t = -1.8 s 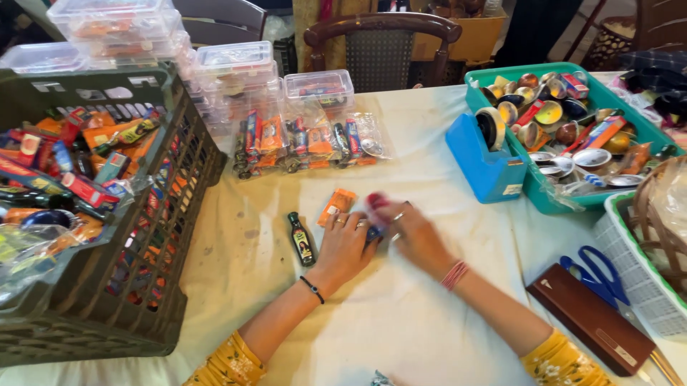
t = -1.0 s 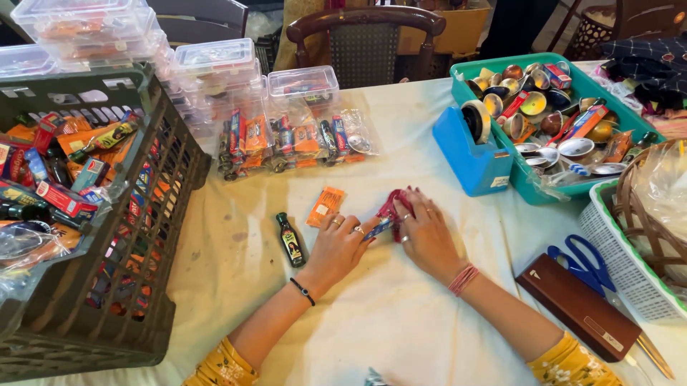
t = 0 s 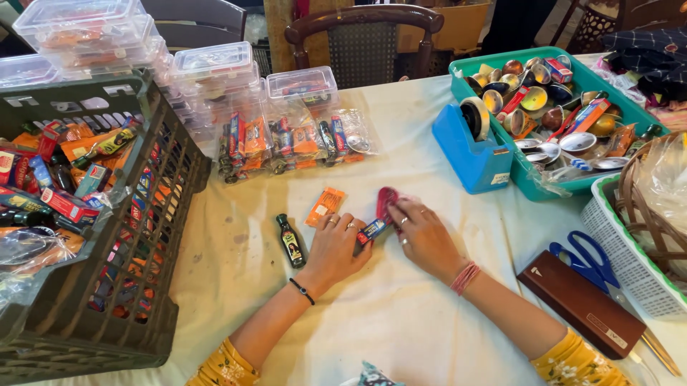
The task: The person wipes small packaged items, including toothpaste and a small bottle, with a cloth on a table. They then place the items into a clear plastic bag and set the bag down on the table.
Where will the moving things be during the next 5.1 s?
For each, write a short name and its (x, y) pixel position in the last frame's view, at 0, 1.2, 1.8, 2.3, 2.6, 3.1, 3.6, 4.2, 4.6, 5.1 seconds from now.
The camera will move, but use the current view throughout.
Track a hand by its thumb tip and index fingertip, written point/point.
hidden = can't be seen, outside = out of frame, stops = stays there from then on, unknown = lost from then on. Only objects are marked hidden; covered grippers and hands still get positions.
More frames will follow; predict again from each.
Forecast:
small red and blue toothpaste box: (372, 231) (380, 218) (380, 229) (380, 225) (371, 227) (370, 227) (375, 221) stops
dark red cloth: (388, 203) (371, 223) (398, 210) (400, 206) (382, 211) (385, 209) (392, 203) (398, 201) stops
left hand: (369, 243)/(362, 228) (372, 249)/(364, 229) (375, 247)/(374, 224) (374, 244)/(373, 223) (366, 239)/(362, 221) (365, 242)/(363, 217) (367, 239)/(360, 204) (365, 236)/(356, 200) (363, 235)/(362, 221) (363, 234)/(363, 215)
right hand: (402, 233)/(388, 208) (389, 241)/(376, 223) (407, 226)/(396, 212) (406, 223)/(397, 203) (392, 232)/(386, 220) (398, 233)/(384, 220) (404, 231)/(388, 220) (408, 228)/(392, 212) (408, 230)/(398, 219) (415, 228)/(401, 212)

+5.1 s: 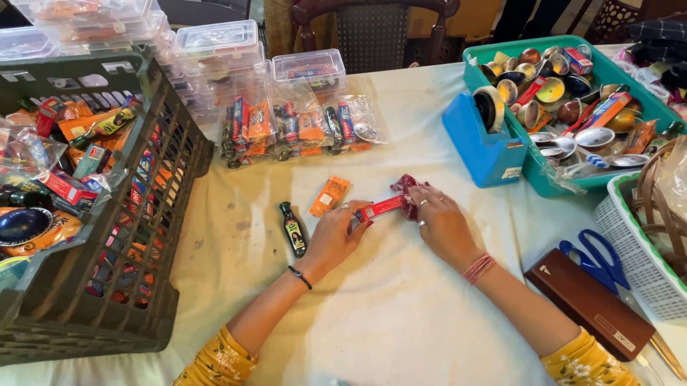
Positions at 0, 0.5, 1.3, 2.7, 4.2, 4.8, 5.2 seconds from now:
dark red cloth: (407, 193) (403, 193) (398, 199) (389, 204) (400, 196) stops
right hand: (422, 220)/(407, 203) (417, 220)/(401, 198) (401, 219)/(396, 205) (406, 230)/(388, 213) (412, 221)/(396, 213) (414, 223)/(400, 212) (411, 219)/(396, 201)

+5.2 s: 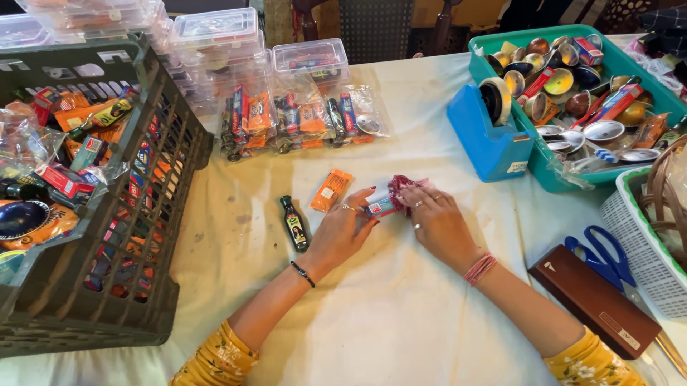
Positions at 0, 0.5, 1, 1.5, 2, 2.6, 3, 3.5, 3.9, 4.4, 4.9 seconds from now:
dark red cloth: (403, 192) (406, 190) (394, 195) (385, 200) (382, 199) (383, 199) (374, 204) (375, 206) (396, 197) (389, 200) (411, 183)
left hand: (375, 223)/(370, 189) (374, 221)/(370, 190) (372, 222)/(367, 184) (370, 221)/(368, 185) (368, 221)/(366, 183) (367, 221)/(366, 184) (364, 220)/(368, 184) (364, 218)/(372, 185) (376, 223)/(376, 205) stops
right hand: (414, 216)/(399, 198) (417, 216)/(402, 196) (405, 225)/(390, 201) (405, 232)/(386, 212) (401, 232)/(381, 212) (406, 232)/(388, 217) (399, 237)/(380, 219) (396, 231)/(377, 212) (405, 218)/(395, 203) (402, 221)/(392, 205) (422, 196)/(419, 183)

